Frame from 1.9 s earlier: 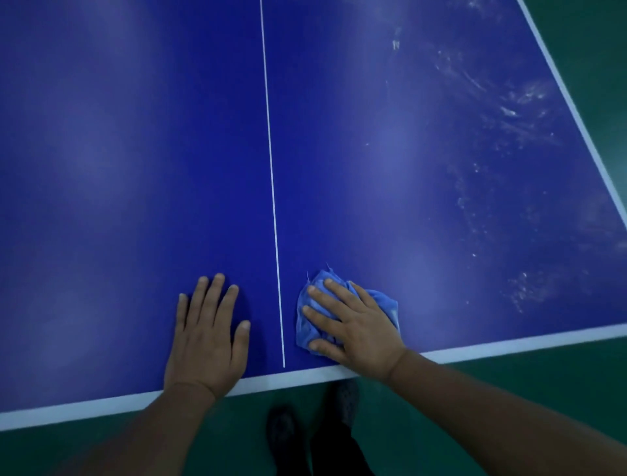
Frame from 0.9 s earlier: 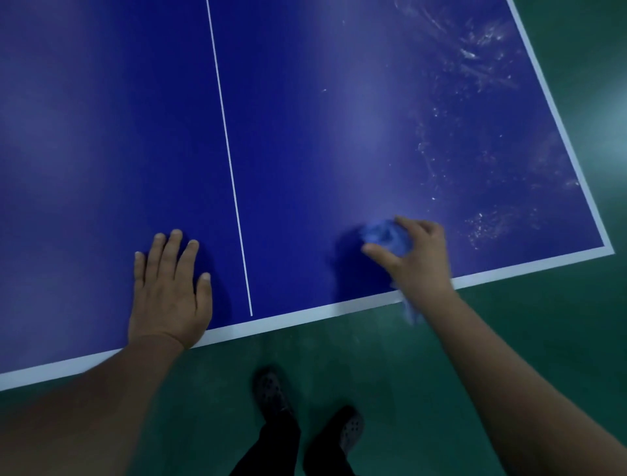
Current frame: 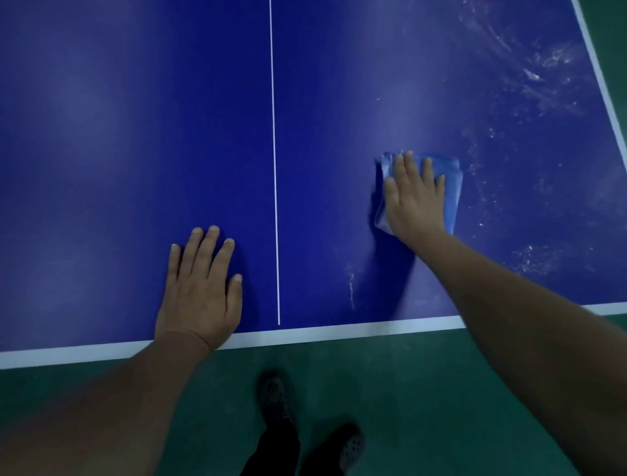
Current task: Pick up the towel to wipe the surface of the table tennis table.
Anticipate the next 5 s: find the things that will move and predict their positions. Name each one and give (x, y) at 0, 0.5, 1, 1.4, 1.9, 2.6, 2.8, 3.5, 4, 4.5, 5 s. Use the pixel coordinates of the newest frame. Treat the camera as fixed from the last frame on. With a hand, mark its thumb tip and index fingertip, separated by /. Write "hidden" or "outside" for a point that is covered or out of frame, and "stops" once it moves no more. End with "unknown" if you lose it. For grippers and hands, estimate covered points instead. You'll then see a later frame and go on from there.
blue towel: (418, 193) (399, 220) (476, 278) (431, 268) (399, 211) (364, 134) (384, 68) (312, 23) outside outside (434, 114)
left hand: (234, 273)/(223, 242) (234, 274)/(224, 240) (234, 274)/(224, 242) (228, 268)/(219, 235) (331, 175)/(310, 146) (330, 182)/(313, 166) (331, 182)/(313, 165) (333, 176)/(314, 161) (333, 175)/(313, 162) (335, 175)/(314, 159) (337, 171)/(311, 168)
right hand: (392, 179)/(403, 155) (367, 210)/(371, 182) (445, 262)/(456, 238) (402, 263)/(410, 235) (369, 208)/(370, 181) (344, 141)/(330, 118) (361, 70)/(355, 46) (296, 37)/(289, 27) (345, 1)/outside (377, 6)/outside (419, 123)/(406, 103)

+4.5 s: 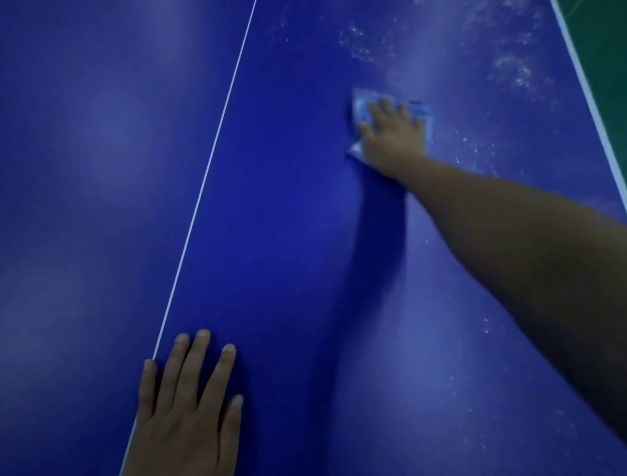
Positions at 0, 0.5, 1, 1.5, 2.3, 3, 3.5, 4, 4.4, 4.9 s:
blue towel: (392, 126) (404, 294) (397, 392) (411, 374) outside outside outside outside outside outside
left hand: (235, 390)/(222, 344) (235, 388)/(221, 350) (232, 394)/(222, 345) (233, 398)/(222, 340) outside outside outside outside outside outside
right hand: (356, 137)/(369, 106) (381, 306)/(371, 267) (368, 409)/(351, 359) (372, 379)/(370, 329) outside outside outside outside outside outside/(414, 434)

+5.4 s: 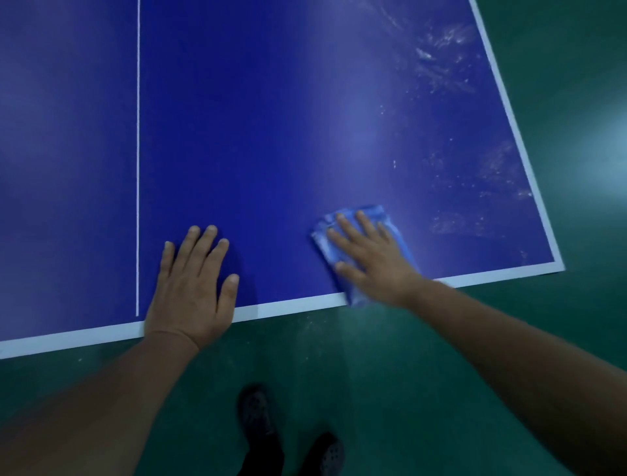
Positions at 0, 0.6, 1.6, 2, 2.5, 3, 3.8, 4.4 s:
blue towel: (363, 253) (412, 231) (534, 191) (433, 222) (439, 167) (552, 190) (526, 189) (532, 156)
left hand: (230, 273)/(218, 241) (329, 278)/(305, 250) (415, 255)/(377, 237) (412, 253)/(374, 237) (406, 256)/(374, 237) (408, 255)/(371, 237) stops
right hand: (339, 263)/(332, 226) (385, 227)/(385, 198) (534, 189)/(534, 177) (412, 234)/(407, 211) (415, 191)/(418, 151) (552, 170)/(549, 172) (514, 184)/(509, 176) (538, 146)/(533, 144)

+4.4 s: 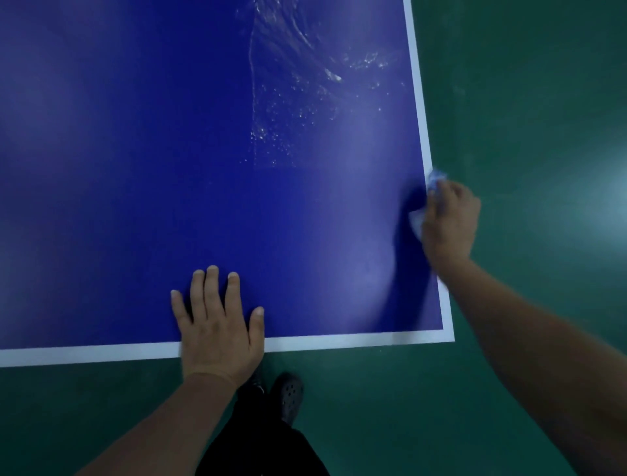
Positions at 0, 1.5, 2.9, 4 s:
blue towel: (433, 204) (319, 138) (370, 157) (404, 289)
left hand: (254, 309)/(225, 281) (200, 265)/(184, 248) (309, 255)/(277, 254) (305, 255)/(276, 250)
right hand: (436, 193)/(437, 190) (303, 130)/(305, 122) (358, 167)/(349, 153) (424, 314)/(394, 319)

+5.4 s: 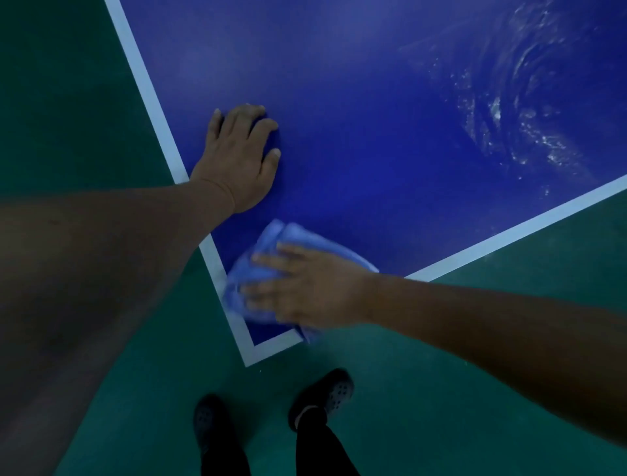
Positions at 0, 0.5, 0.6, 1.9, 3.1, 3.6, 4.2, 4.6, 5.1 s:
blue towel: (292, 277) (432, 203) (412, 206) outside (285, 238) (282, 192) (424, 204) (459, 205) outside
left hand: (272, 150)/(265, 127) (274, 152)/(267, 124) (274, 152)/(266, 119) (272, 155)/(265, 133) (179, 237)/(155, 227) (234, 263)/(209, 249) (358, 237)/(328, 212) (368, 185)/(340, 159) (363, 180)/(334, 151)
right hand: (287, 313)/(246, 292) (400, 204)/(395, 179) (374, 203)/(372, 176) outside (295, 269)/(265, 268) (270, 239)/(228, 191) (392, 229)/(384, 187) (426, 206)/(429, 172) outside

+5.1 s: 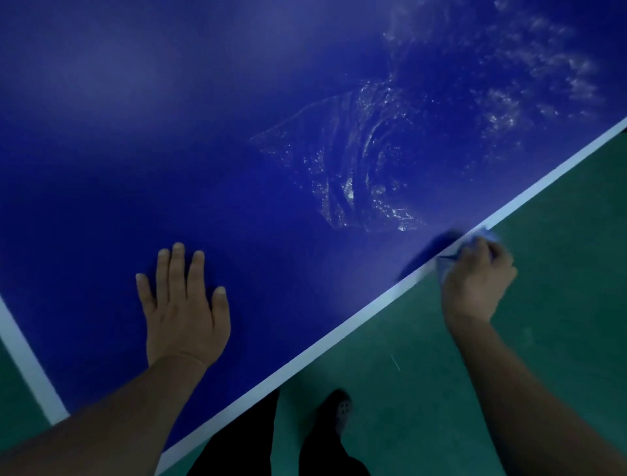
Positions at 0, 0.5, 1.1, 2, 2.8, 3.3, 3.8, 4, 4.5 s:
blue towel: (468, 255) (438, 248) (231, 137) (492, 248) (378, 235) (278, 111) (433, 205) (481, 224) (395, 221)
left hand: (217, 288)/(191, 255) (217, 287)/(192, 255) (218, 285)/(194, 259) (272, 270)/(251, 236) (274, 257)/(255, 233) stops
right hand: (462, 248)/(465, 251) (431, 245)/(429, 243) (210, 135)/(213, 110) (471, 241)/(483, 235) (364, 235)/(369, 216) (259, 108)/(265, 78) (423, 191)/(429, 183) (474, 227)/(479, 221) (376, 214)/(377, 206)

